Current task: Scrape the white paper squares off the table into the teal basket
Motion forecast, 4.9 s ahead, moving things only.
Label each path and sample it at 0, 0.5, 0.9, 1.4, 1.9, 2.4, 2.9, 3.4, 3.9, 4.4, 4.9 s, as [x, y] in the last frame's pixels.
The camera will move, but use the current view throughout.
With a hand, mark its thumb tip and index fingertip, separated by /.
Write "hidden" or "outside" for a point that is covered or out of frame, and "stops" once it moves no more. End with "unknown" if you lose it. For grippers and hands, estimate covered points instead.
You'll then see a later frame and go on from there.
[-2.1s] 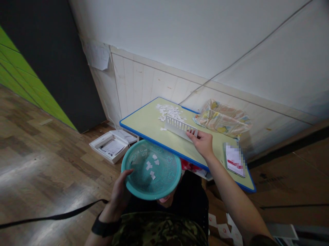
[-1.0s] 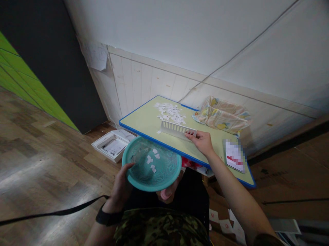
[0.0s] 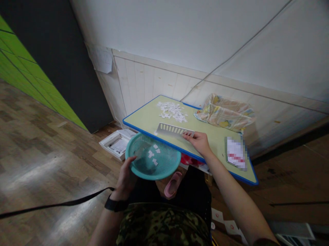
teal plastic basket: [153, 155] [150, 156] [150, 156] [153, 161] [154, 164] [152, 166] [154, 172] [154, 174] [157, 177] [159, 178] [156, 176]
white slotted plastic scraper: [174, 133] [174, 134] [181, 126] [192, 116] [180, 111] [169, 111] [184, 102] [179, 106] [181, 111] [186, 112] [198, 120]
pile of white paper squares: [172, 111] [172, 111] [172, 111] [172, 111] [172, 111] [172, 111] [172, 111] [170, 109] [167, 106] [170, 107] [172, 110]
left hand: [138, 157]/[141, 154] [136, 158]/[138, 154] [136, 158]/[138, 153] [138, 163]/[141, 158] [139, 165]/[141, 162] [137, 167]/[141, 162] [139, 171]/[141, 169] [140, 172]/[140, 170] [142, 175]/[143, 170] stops
right hand: [183, 136]/[183, 135] [182, 137]/[182, 138] [191, 128]/[192, 128] [199, 118]/[199, 118] [186, 113]/[187, 113] [174, 113]/[177, 114] [188, 104]/[190, 106] [185, 107]/[187, 108] [188, 112]/[189, 113] [193, 113]/[193, 114] [204, 122]/[205, 123]

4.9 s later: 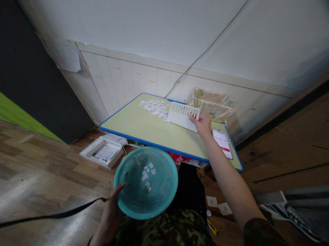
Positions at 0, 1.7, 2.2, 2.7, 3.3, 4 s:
teal plastic basket: [146, 182] [148, 183] [148, 183] [149, 183] [149, 178] [146, 175]
white slotted plastic scraper: [183, 116] hidden [184, 118] [182, 121] [179, 122] [177, 121]
left hand: [129, 185]/[131, 180] [130, 184]/[133, 180] [130, 184]/[134, 178] [131, 184]/[135, 178] [131, 181]/[134, 176] [129, 183]/[129, 173]

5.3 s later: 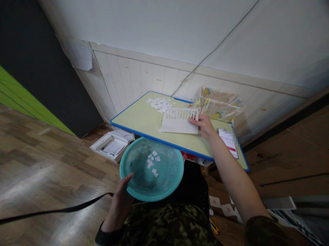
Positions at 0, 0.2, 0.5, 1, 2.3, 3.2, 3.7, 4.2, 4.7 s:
teal plastic basket: [152, 169] [152, 169] [152, 169] [153, 163] stops
white slotted plastic scraper: [180, 121] [180, 121] [179, 123] [177, 126] [178, 127] [179, 124] [176, 119] [173, 126] [184, 118]
left hand: [133, 172]/[137, 168] [133, 172]/[138, 169] [132, 171]/[138, 168] [131, 163]/[138, 159] [134, 160]/[140, 155] [134, 160]/[140, 154] [131, 160]/[137, 156] stops
right hand: [189, 121]/[189, 119] [188, 122]/[188, 120] [187, 123]/[187, 122] [187, 125]/[186, 123] [187, 125]/[187, 124] [188, 124]/[188, 122] [185, 122]/[185, 120] [183, 126]/[182, 125] [191, 119]/[193, 117]

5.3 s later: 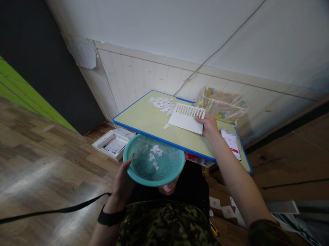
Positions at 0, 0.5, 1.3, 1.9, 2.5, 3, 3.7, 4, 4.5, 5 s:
white slotted plastic scraper: [187, 118] [188, 117] [186, 120] [187, 120] [180, 124] [180, 127] [186, 116] [188, 122] [183, 124] [183, 123]
left hand: [134, 158]/[138, 156] [134, 158]/[139, 155] [134, 159]/[139, 154] [134, 159]/[140, 154] [135, 158]/[140, 154] [134, 158]/[141, 154] [135, 161]/[140, 159] [136, 162]/[141, 159] [140, 163]/[143, 160] [139, 163]/[142, 158]
right hand: [194, 119]/[196, 117] [194, 117]/[197, 116] [193, 119]/[195, 117] [195, 119]/[197, 116] [189, 124]/[189, 121] [189, 125]/[189, 124] [194, 119]/[194, 118] [196, 124]/[197, 123] [193, 126]/[192, 127] [194, 125]/[193, 126]

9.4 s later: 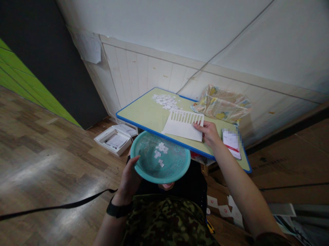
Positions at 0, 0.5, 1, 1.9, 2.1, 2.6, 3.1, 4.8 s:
white slotted plastic scraper: [184, 126] [184, 126] [185, 125] [185, 124] [184, 125] [192, 110] [196, 143] [191, 142]
left hand: [141, 155]/[146, 151] [141, 154]/[144, 148] [141, 155]/[146, 151] [141, 154]/[144, 146] [141, 154]/[143, 145] [140, 154]/[145, 147] [139, 153]/[140, 142] unknown
right hand: [194, 126]/[194, 125] [193, 127]/[194, 125] [194, 126]/[194, 124] [194, 125]/[194, 124] [194, 125]/[194, 124] [203, 110]/[203, 108] [171, 117]/[173, 120] [166, 120]/[172, 126]

